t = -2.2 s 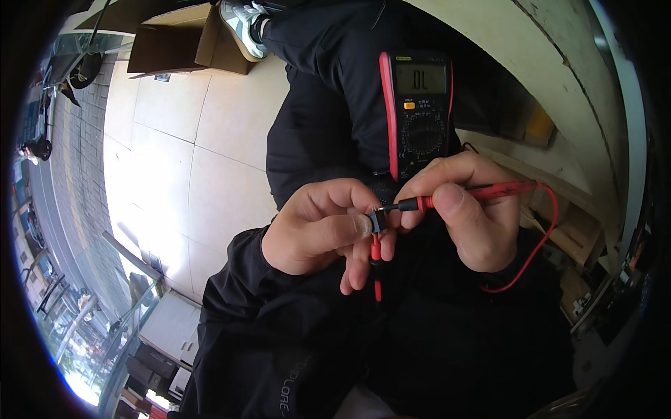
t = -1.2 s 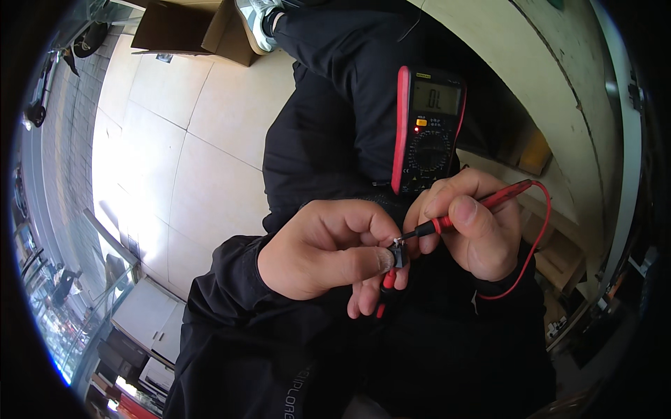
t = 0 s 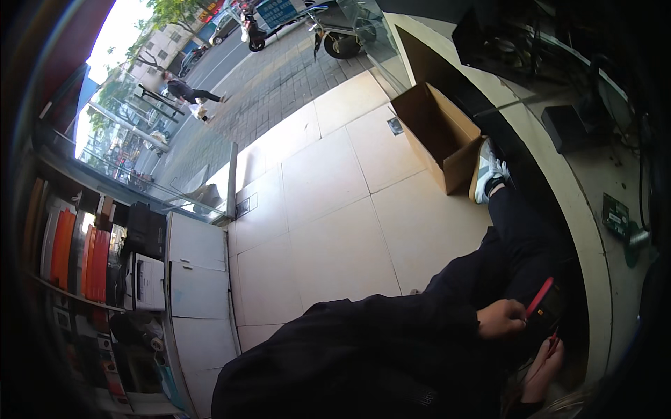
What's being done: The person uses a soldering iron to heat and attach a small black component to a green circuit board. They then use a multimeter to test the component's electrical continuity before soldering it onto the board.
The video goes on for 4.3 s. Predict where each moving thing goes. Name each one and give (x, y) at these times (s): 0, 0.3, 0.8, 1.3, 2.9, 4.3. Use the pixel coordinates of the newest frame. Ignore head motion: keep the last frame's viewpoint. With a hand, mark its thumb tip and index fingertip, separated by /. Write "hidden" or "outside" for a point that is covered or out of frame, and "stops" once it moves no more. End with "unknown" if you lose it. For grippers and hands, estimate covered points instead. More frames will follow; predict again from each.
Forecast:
small black connector component: hidden hidden (508, 310) hidden (380, 217) (586, 328)
red and black multimeter: (545, 306) (543, 304) (535, 300) (532, 306) hidden (622, 97)
red test probe with red lead: (553, 344) (532, 339) (520, 325) (519, 324) hidden hidden
left hand: (519, 325)/(519, 321) (522, 323)/(523, 322) (505, 308)/(509, 310) (504, 318)/(508, 321) (383, 218)/(388, 220) (578, 337)/(584, 331)
right hand: (547, 341)/(547, 340) (529, 338)/(539, 332) (516, 324)/(527, 322) (520, 318)/(522, 331) unknown

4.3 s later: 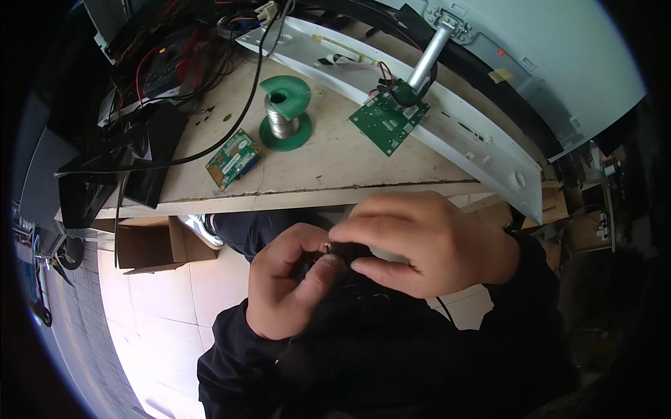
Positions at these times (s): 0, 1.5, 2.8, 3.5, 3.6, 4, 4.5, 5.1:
small black connector component: (331, 249) (406, 160) (417, 142) (400, 103) (400, 103) (403, 102) (405, 100) (396, 139)
green circuit board with attached wires: (389, 117) (394, 115) (396, 94) (390, 87) (390, 87) (390, 88) (388, 87) (387, 107)
left hand: (334, 264)/(333, 253) (361, 152)/(370, 120) (368, 99)/(369, 82) (362, 89)/(362, 79) (361, 89)/(362, 78) (361, 89)/(362, 79) (360, 89)/(361, 80) (351, 120)/(354, 103)
right hand: (359, 267)/(335, 237) (408, 172)/(401, 145) (424, 156)/(411, 117) (403, 119)/(404, 90) (401, 119)/(403, 91) (400, 119)/(404, 87) (412, 113)/(404, 81) (400, 148)/(398, 127)

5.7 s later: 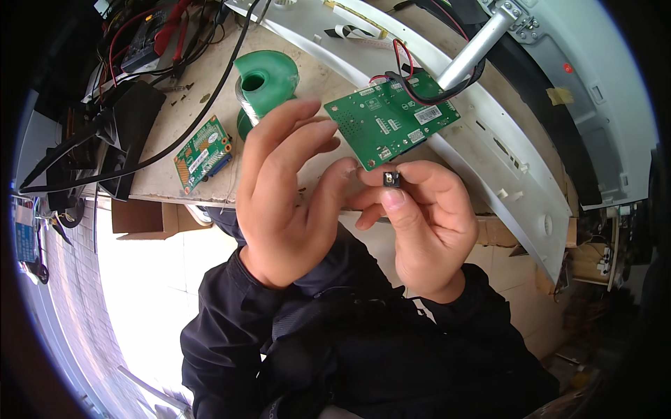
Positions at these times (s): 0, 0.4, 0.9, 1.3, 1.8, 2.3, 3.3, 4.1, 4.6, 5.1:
small black connector component: (392, 179) (395, 194) (382, 180) (377, 176) (378, 174) (375, 171) (317, 171) (300, 181) (285, 189) hidden
soldering iron with black handle: (75, 140) (75, 140) (75, 140) (75, 140) (75, 140) (75, 140) (75, 140) (60, 143) hidden (423, 256)
left hand: (348, 159)/(330, 124) (384, 223)/(379, 187) (381, 201)/(365, 179) (378, 192)/(361, 169) (379, 189)/(363, 165) (375, 184)/(362, 161) (320, 185)/(309, 168) (316, 195)/(297, 173) (281, 191)/(255, 166) (330, 125)/(362, 96)
right hand: (394, 191)/(395, 163) (404, 207)/(387, 176) (398, 191)/(379, 164) (389, 194)/(384, 160) (401, 187)/(416, 160) (400, 183)/(412, 157) (385, 207)/(384, 190) (95, 162)/(97, 118) unknown

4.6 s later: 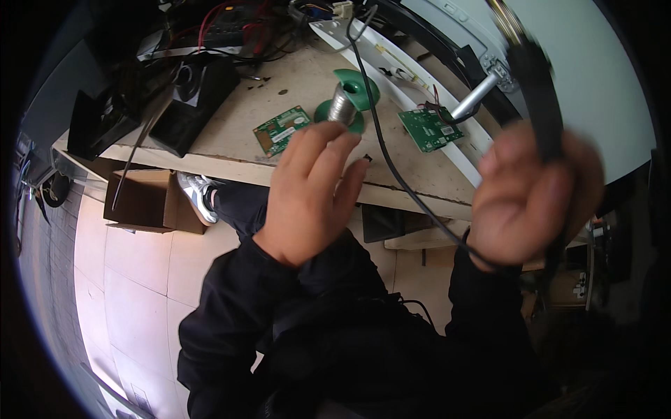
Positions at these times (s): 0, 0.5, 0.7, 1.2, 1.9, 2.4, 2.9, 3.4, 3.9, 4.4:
green circuit board with attached wires: (431, 128) (437, 129) (439, 128) (469, 103) stops
soldering iron with black handle: (543, 110) (434, 243) (446, 246) (509, 189) (521, 169) (517, 164) (516, 161) (514, 162) (519, 162) (522, 159)
left hand: (355, 165)/(358, 137) (390, 128)/(417, 112) (395, 134)/(418, 119) (449, 102)/(455, 82) (456, 93)/(460, 78) (457, 93)/(462, 80) (458, 94)/(462, 81) stops
right hand: (561, 171)/(522, 131) (396, 271)/(410, 262) (410, 290)/(422, 278) (500, 253)/(520, 222) (516, 227)/(533, 203) (518, 209)/(517, 202) (514, 205)/(515, 197) (516, 206)/(512, 198) (518, 209)/(519, 201) (524, 205)/(523, 199)

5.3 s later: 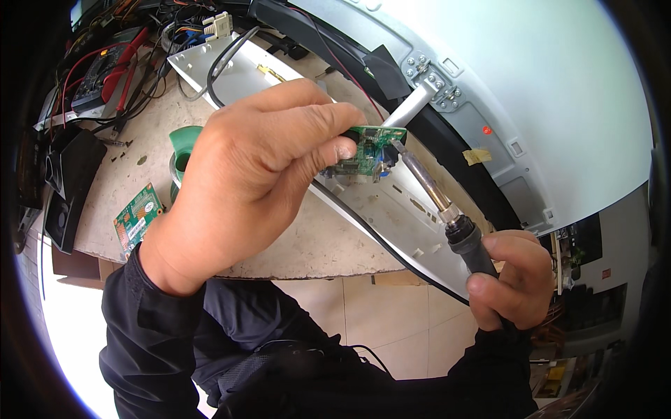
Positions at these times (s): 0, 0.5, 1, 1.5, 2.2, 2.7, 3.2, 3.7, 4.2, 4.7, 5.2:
green circuit board with attached wires: (368, 150) (368, 153) (369, 155) (369, 157) (370, 159) stops
soldering iron with black handle: (462, 234) (471, 230) (473, 233) (471, 237) (475, 242) (468, 242) (468, 245) (472, 250) (476, 245) stops
right hand: (467, 277)/(462, 286) (482, 286)/(483, 274) (487, 290)/(487, 276) (484, 294)/(485, 279) (485, 298)/(488, 283) (478, 298)/(478, 286) (477, 303)/(476, 289) (485, 305)/(477, 297) (494, 304)/(491, 291) (492, 297)/(486, 292) (493, 294)/(487, 289)

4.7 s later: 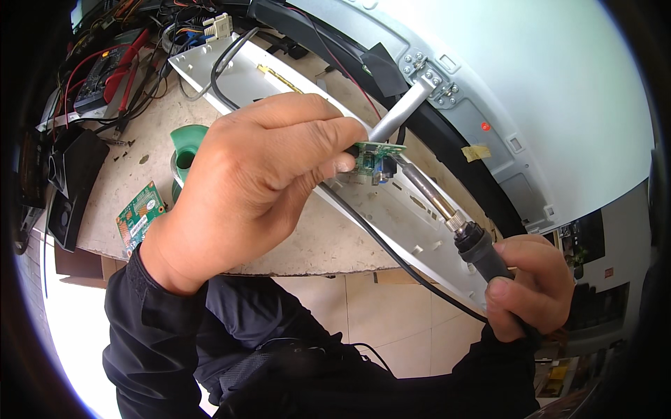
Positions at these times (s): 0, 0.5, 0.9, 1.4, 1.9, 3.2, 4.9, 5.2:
green circuit board with attached wires: (370, 159) (370, 160) (368, 157) (383, 151) (356, 130) (359, 129) stops
soldering iron with black handle: (472, 240) (473, 239) (469, 233) (478, 225) (480, 222) (462, 215) (476, 210) (477, 208)
left hand: (344, 164)/(365, 137) (343, 165)/(362, 135) (342, 160)/(359, 132) (355, 151)/(372, 122) (338, 126)/(348, 87) (338, 131)/(348, 96) (340, 138)/(352, 105) (341, 139)/(353, 105)
right hand: (492, 294)/(486, 289) (493, 291)/(487, 286) (487, 288)/(488, 274) (489, 286)/(495, 267) (476, 268)/(498, 243) (454, 252)/(464, 239) (468, 263)/(496, 219) (471, 261)/(499, 215)

